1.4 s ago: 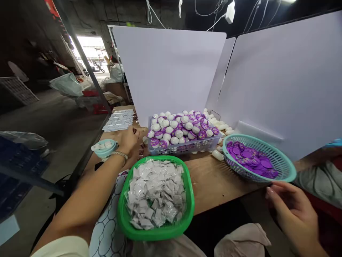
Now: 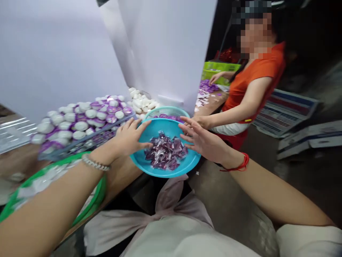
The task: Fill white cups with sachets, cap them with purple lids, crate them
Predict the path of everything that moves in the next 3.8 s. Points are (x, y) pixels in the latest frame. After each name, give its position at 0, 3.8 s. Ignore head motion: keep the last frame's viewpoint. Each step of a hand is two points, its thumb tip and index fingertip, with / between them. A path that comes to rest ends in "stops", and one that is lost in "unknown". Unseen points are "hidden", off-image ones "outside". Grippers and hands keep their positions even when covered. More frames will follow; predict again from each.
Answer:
blue basin of dark sachets: (165, 148) (94, 162)
left hand: (152, 141)/(151, 120) outside/(9, 185)

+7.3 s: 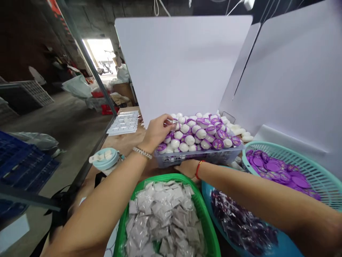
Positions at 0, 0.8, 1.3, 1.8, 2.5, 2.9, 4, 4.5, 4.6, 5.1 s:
blue basin of dark sachets: (246, 223) (246, 223) (246, 223) (246, 223) (246, 223) (255, 219) (243, 205) stops
translucent crate of purple-lidded cups: (198, 139) (202, 140) (202, 140) (197, 143) (196, 143) (195, 144) (197, 140) (198, 136) (198, 134) (213, 133)
white cup with purple lid: hidden (214, 113) (206, 116) hidden hidden hidden hidden hidden hidden hidden
left hand: (174, 126)/(174, 121) (158, 145)/(154, 153) (166, 152)/(157, 162) (172, 160)/(159, 167) (155, 156)/(152, 162) (258, 196)/(255, 176) (160, 134)/(168, 135) (159, 127)/(166, 127) (159, 124)/(167, 125) (161, 114)/(170, 118)

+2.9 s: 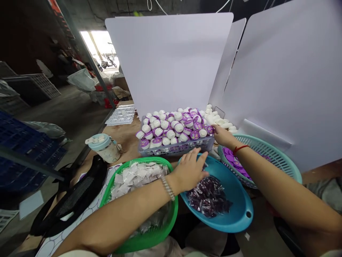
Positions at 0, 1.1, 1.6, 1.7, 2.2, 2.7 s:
blue basin of dark sachets: (215, 194) (209, 185) stops
translucent crate of purple-lidded cups: (175, 133) (175, 130) (175, 126) (176, 125) (176, 121) (205, 153)
left hand: (207, 171)/(209, 157) (144, 123)/(152, 125) (142, 117)/(150, 118) (141, 114)/(150, 117) (136, 105)/(145, 109) (133, 117)/(147, 119)
right hand: (213, 133)/(210, 127) (203, 114)/(197, 118) (205, 109)/(198, 112) unknown

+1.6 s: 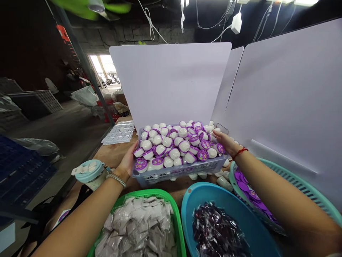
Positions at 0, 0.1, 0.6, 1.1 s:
translucent crate of purple-lidded cups: (179, 151) (180, 149) (182, 152) (242, 236)
left hand: (142, 141)/(151, 141) (141, 138)/(151, 139) (135, 132)/(145, 135) (129, 166)/(148, 164)

